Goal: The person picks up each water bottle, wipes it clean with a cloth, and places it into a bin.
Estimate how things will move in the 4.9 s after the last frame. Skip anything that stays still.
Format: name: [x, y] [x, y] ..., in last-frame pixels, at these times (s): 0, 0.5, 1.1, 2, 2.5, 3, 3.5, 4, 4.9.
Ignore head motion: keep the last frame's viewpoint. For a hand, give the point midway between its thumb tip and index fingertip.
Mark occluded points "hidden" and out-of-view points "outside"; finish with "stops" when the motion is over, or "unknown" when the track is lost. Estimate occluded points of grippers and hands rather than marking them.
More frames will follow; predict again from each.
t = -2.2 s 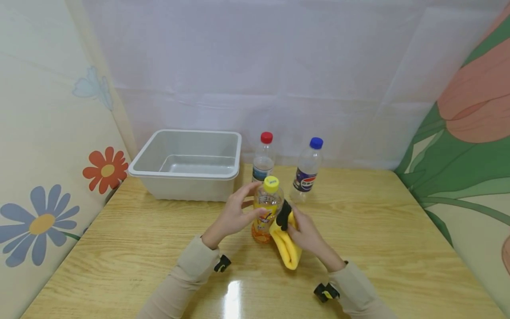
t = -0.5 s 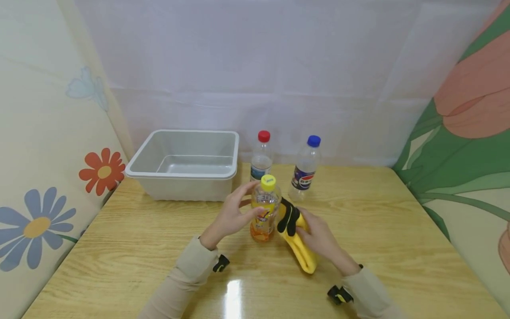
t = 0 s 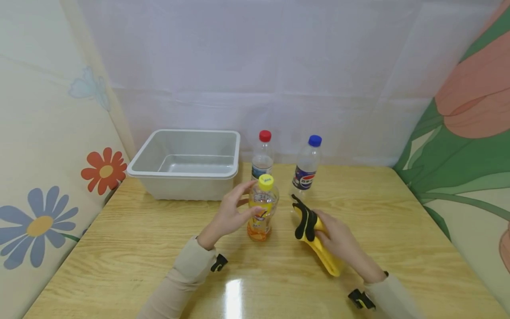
yellow-capped bottle with yellow label: [262, 210] [258, 210] [246, 212] [226, 211] [222, 210] [218, 208] [205, 200] [196, 183] [178, 135]
yellow cloth with black trim: [316, 237] [327, 249] stops
left hand: [263, 196] [259, 196] [245, 198] [223, 198] [216, 197] [212, 195] [197, 187] [184, 168] [163, 114]
right hand: [318, 221] [323, 236] [315, 233] [277, 197] [258, 184] [244, 174] [234, 173] stops

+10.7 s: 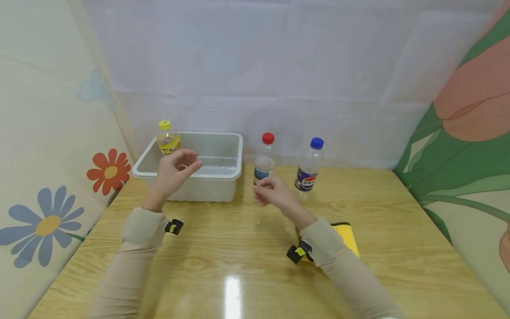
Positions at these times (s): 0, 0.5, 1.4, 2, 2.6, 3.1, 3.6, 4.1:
red-capped clear water bottle: [265, 165] [265, 165] [265, 165] [265, 165] [266, 164] [266, 165] [268, 169] [270, 184]
yellow cloth with black trim: [340, 240] [340, 240] [340, 240] [340, 240] [326, 244] [325, 244] [324, 246] [327, 248]
left hand: [202, 161] [233, 186] [260, 186] [266, 159] [268, 153] [268, 154] [272, 158] [274, 175]
right hand: [257, 190] [277, 204] [315, 222] [324, 245] [318, 245] stops

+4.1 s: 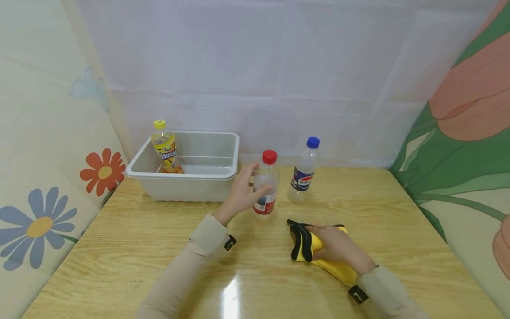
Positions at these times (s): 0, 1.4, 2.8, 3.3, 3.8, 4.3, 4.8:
red-capped clear water bottle: [266, 184] [265, 210] stops
yellow cloth with black trim: [321, 249] [324, 238] [300, 214] [295, 215] [293, 216] [294, 221] [293, 225]
left hand: [270, 175] [270, 202] [268, 205] stops
right hand: [314, 245] [320, 228] [308, 206] [300, 204] [294, 206] [287, 208] [289, 211]

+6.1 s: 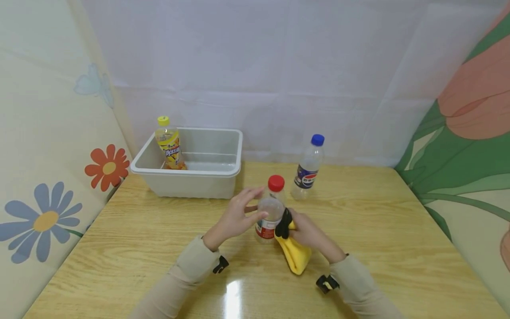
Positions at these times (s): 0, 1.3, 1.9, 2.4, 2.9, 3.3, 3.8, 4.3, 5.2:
yellow cloth with black trim: [292, 242] [292, 242] [299, 234] [306, 220] [306, 212] [303, 212] [302, 214] [302, 218] [298, 225]
right hand: [289, 222] [288, 223] [299, 218] [309, 206] [311, 196] [302, 194] [297, 195] [297, 196] [298, 203]

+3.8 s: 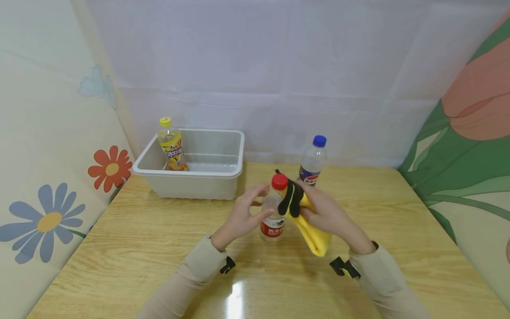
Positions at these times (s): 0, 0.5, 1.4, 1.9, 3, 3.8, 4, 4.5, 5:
yellow cloth with black trim: [304, 215] [304, 219] [300, 227] [297, 234] [296, 245] [295, 244] [295, 244] [296, 242] [303, 235]
right hand: [299, 196] [299, 198] [299, 204] [298, 212] [294, 223] [291, 223] [291, 223] [293, 221] [302, 217]

